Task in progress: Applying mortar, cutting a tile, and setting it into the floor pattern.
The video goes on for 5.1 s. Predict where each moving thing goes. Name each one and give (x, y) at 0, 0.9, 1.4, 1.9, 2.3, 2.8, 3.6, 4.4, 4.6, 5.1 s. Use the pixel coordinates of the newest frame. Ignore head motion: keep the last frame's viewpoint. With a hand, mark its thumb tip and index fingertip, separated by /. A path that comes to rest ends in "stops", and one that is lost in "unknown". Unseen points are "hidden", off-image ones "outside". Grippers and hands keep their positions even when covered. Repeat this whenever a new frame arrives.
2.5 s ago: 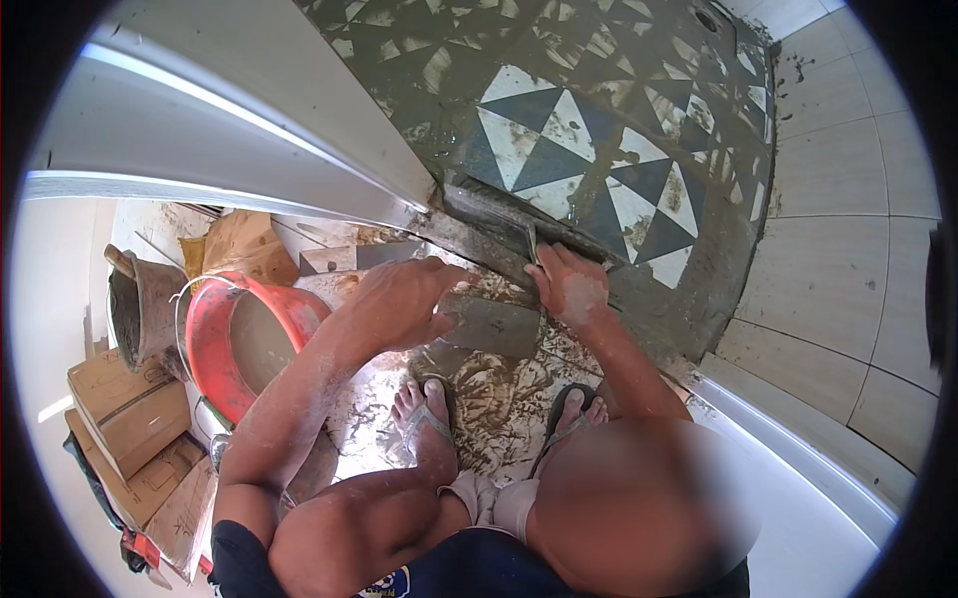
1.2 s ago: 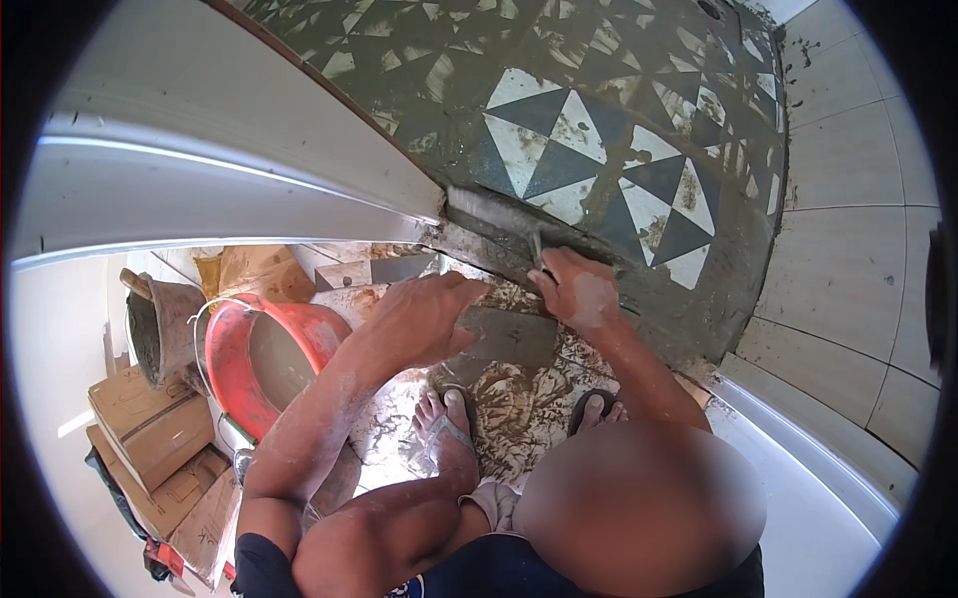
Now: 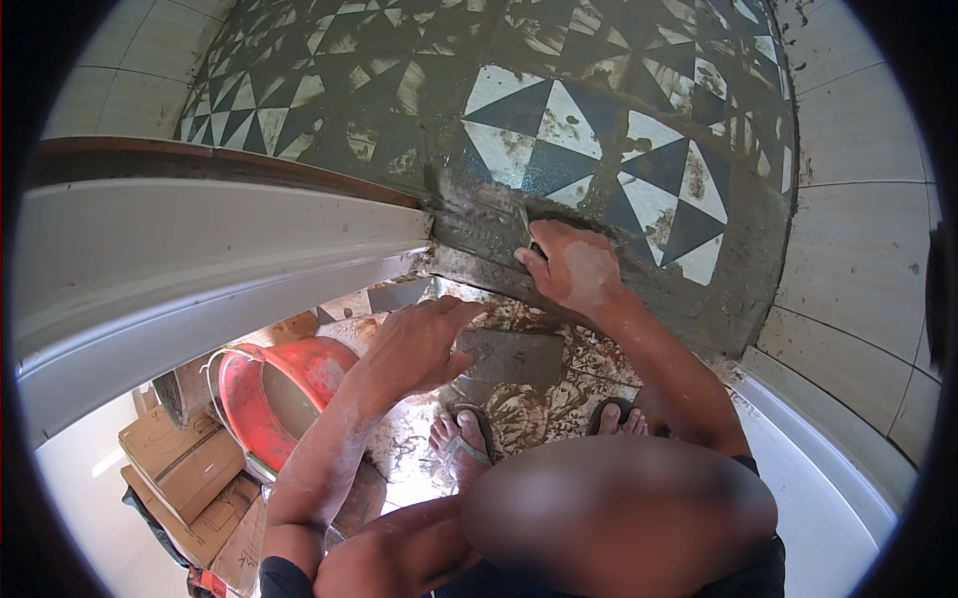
notched steel trowel: (521, 215) (523, 235) (526, 233) (543, 228) (597, 221) (615, 275) (622, 259) (620, 292) (629, 286) (594, 264)
left hand: (467, 357)/(482, 305) (479, 348)/(498, 300) (480, 355)/(499, 303) (478, 370)/(486, 322) (473, 382)/(483, 330) (477, 375)/(494, 322) (483, 379)/(500, 325) (477, 375)/(495, 322) (484, 375)/(503, 323) (489, 377)/(507, 327)
right hand: (523, 257)/(539, 245) (530, 271)/(550, 260) (534, 270)/(552, 256) (549, 268)/(566, 256) (605, 275)/(618, 253) (623, 320)/(634, 307) (621, 299)/(632, 287) (624, 332)/(634, 321) (631, 328)/(641, 317) (600, 297)/(611, 286)

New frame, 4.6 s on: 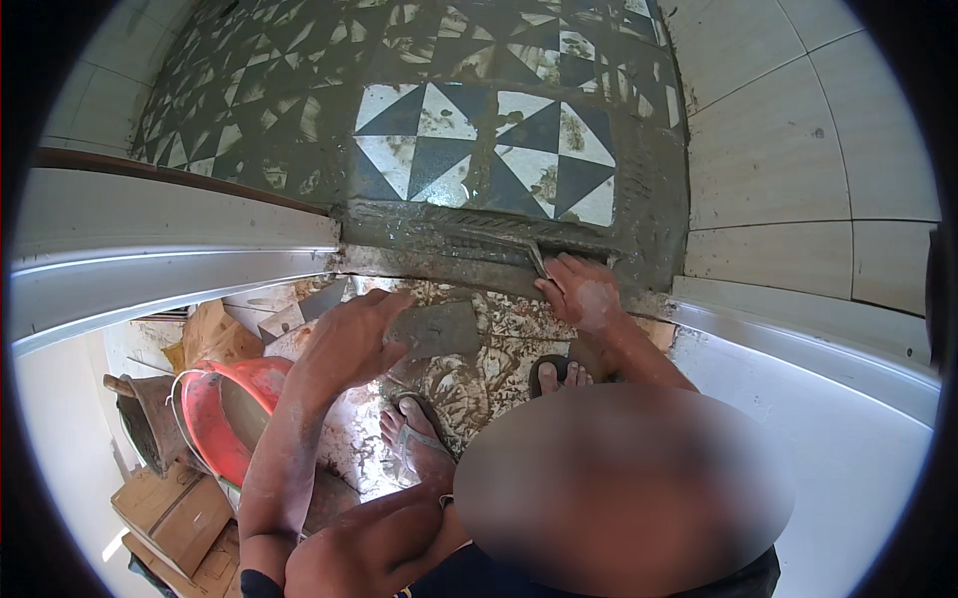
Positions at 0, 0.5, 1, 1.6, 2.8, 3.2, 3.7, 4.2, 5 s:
notched steel trowel: (530, 245) (491, 233) (539, 247) (590, 262) (608, 274) (599, 271) (609, 243) (606, 242) (615, 248)
right hand: (542, 284)/(550, 272) (503, 261)/(512, 249) (554, 286)/(562, 276) (596, 298)/(604, 289) (611, 310)/(619, 304) (609, 301)/(616, 294) (617, 279)/(623, 272) (621, 276)/(627, 270) (623, 290)/(627, 282)

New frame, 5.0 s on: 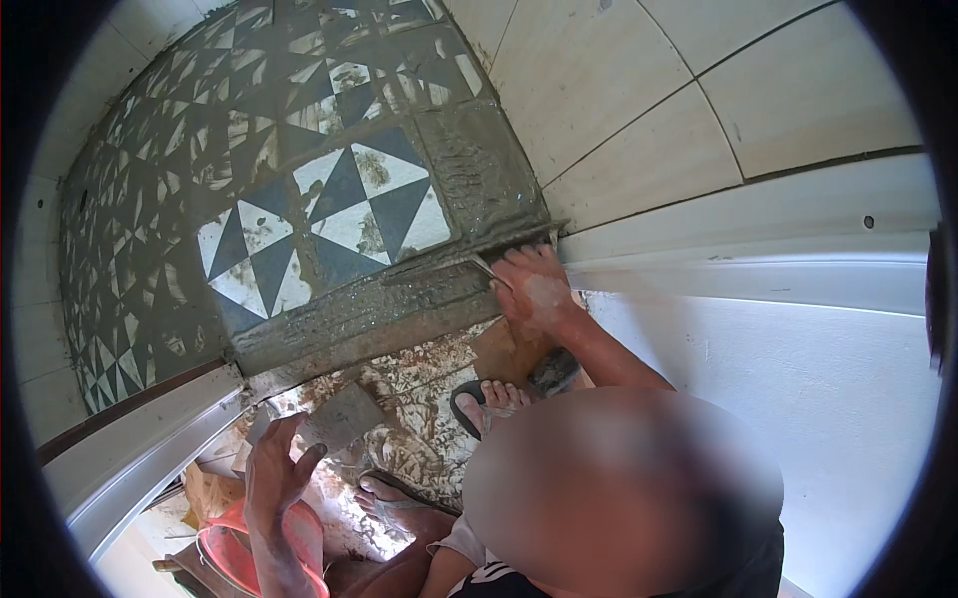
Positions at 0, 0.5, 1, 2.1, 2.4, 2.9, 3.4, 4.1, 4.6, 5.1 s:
notched steel trowel: (472, 253) (459, 226) (474, 250) (443, 283) (436, 284) (409, 301) (377, 306) (452, 288) (416, 280) (426, 273)
right hand: (500, 288)/(501, 277) (488, 246)/(488, 238) (504, 277)/(503, 267) (468, 311)/(469, 300) (456, 316)/(458, 305) (430, 335)/(430, 321) (398, 330)/(398, 318) (476, 309)/(474, 292) (432, 316)/(434, 299) (450, 302)/(453, 283)

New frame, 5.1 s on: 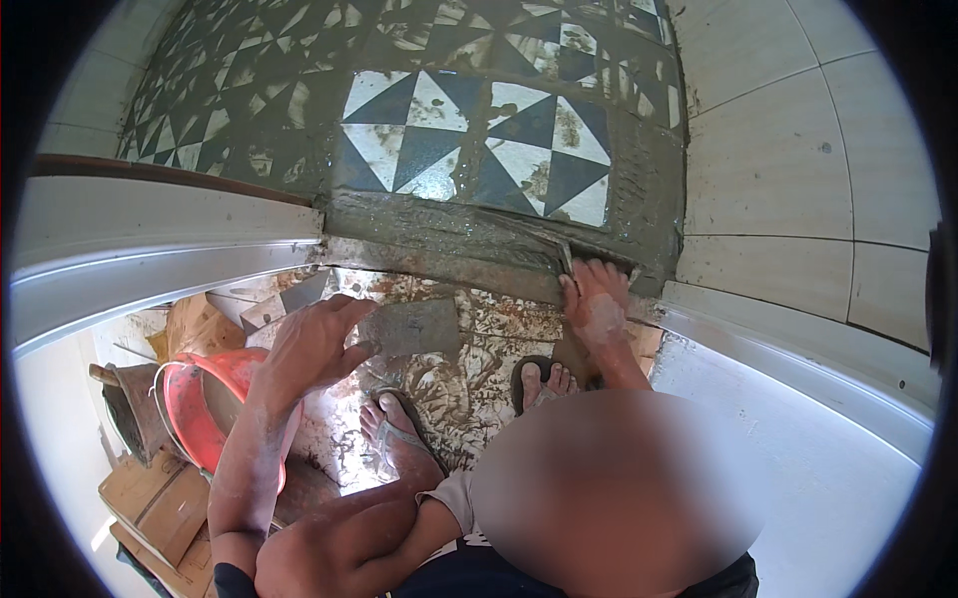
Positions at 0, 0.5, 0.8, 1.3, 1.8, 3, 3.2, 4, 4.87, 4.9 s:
notched steel trowel: (560, 242) (520, 241) (549, 260) (480, 227) (498, 224) (550, 263) (556, 259) (468, 228) (458, 239) (461, 237)
right hand: (567, 279)/(576, 265) (528, 276)/(536, 261) (564, 291)/(569, 276) (492, 260)/(498, 244) (506, 258)/(514, 245) (559, 296)/(564, 284) (562, 296)/(567, 283) (473, 263)/(481, 248) (469, 276)/(474, 257) (471, 278)/(476, 258)

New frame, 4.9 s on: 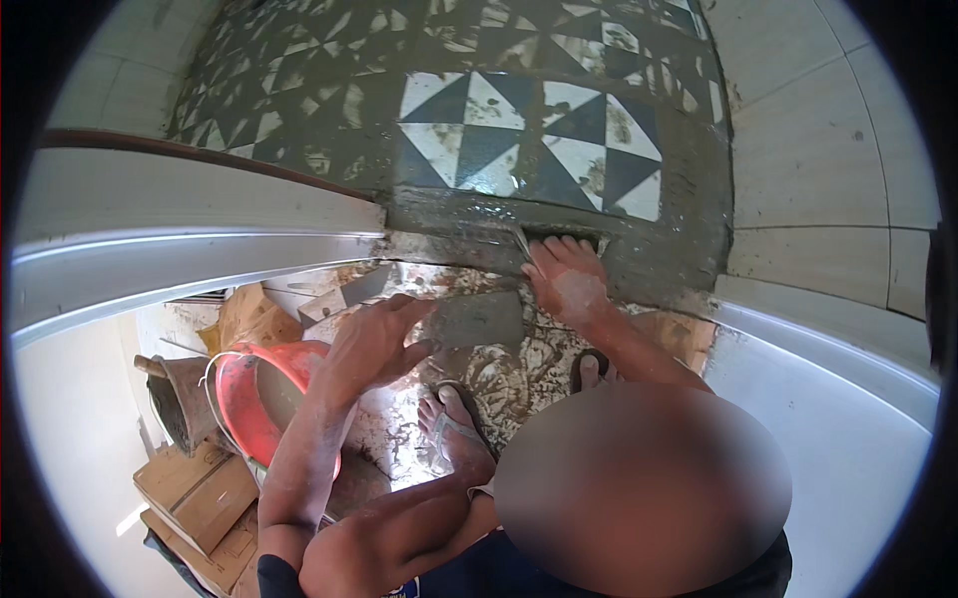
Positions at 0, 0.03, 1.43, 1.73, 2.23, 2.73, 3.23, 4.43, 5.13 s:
notched steel trowel: (519, 233) (522, 232) (629, 255) (638, 264) (649, 258) (649, 246) (623, 252) (462, 205) (491, 225)
left hand: (427, 348)/(430, 304) (426, 348)/(431, 304) (446, 341)/(453, 299) stops
right hand: (531, 270)/(535, 251) (533, 271)/(537, 252) (640, 284)/(645, 267) (644, 295)/(648, 278) (653, 287)/(660, 277) (657, 269)/(662, 259) (628, 278)/(633, 266) (472, 239)/(478, 220) (499, 264)/(507, 246)

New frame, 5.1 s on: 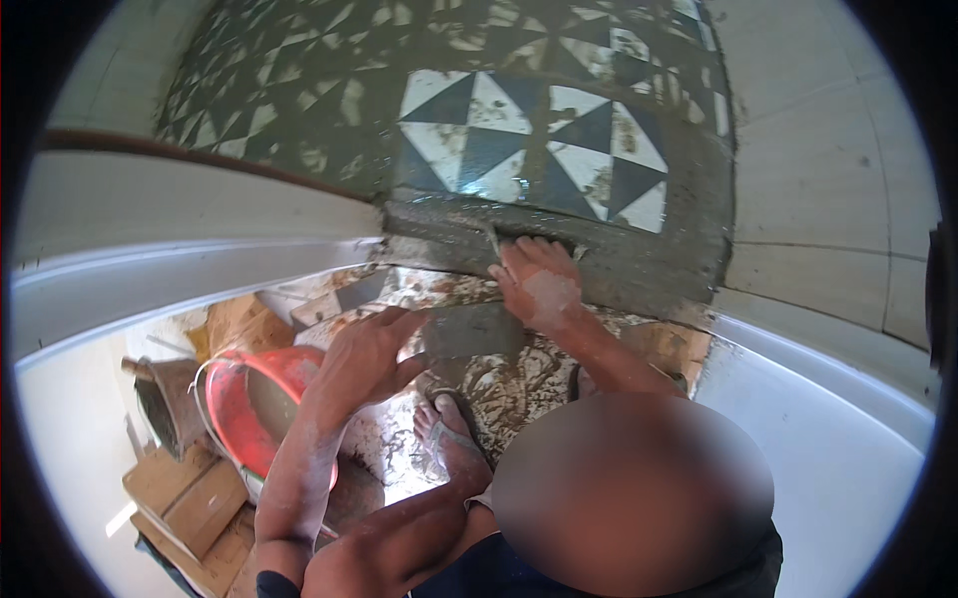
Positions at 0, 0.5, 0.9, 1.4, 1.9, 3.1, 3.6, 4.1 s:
notched steel trowel: (494, 232) (567, 270) (581, 277) (574, 281) (576, 275) (512, 252) (563, 256) (554, 261)
left hand: (422, 366)/(425, 318) (436, 356)/(445, 307) (448, 349)/(462, 298) (451, 346)/(464, 295) (445, 342)/(460, 291) (316, 399)/(315, 390) (309, 410)/(306, 403) (303, 401)/(300, 396)
right hand: (501, 272)/(509, 254) (567, 307)/(576, 283) (590, 311)/(594, 289) (576, 317)/(582, 294) (578, 313)/(584, 303) (536, 277)/(543, 239) (583, 273)/(588, 242) (574, 288)/(577, 261)

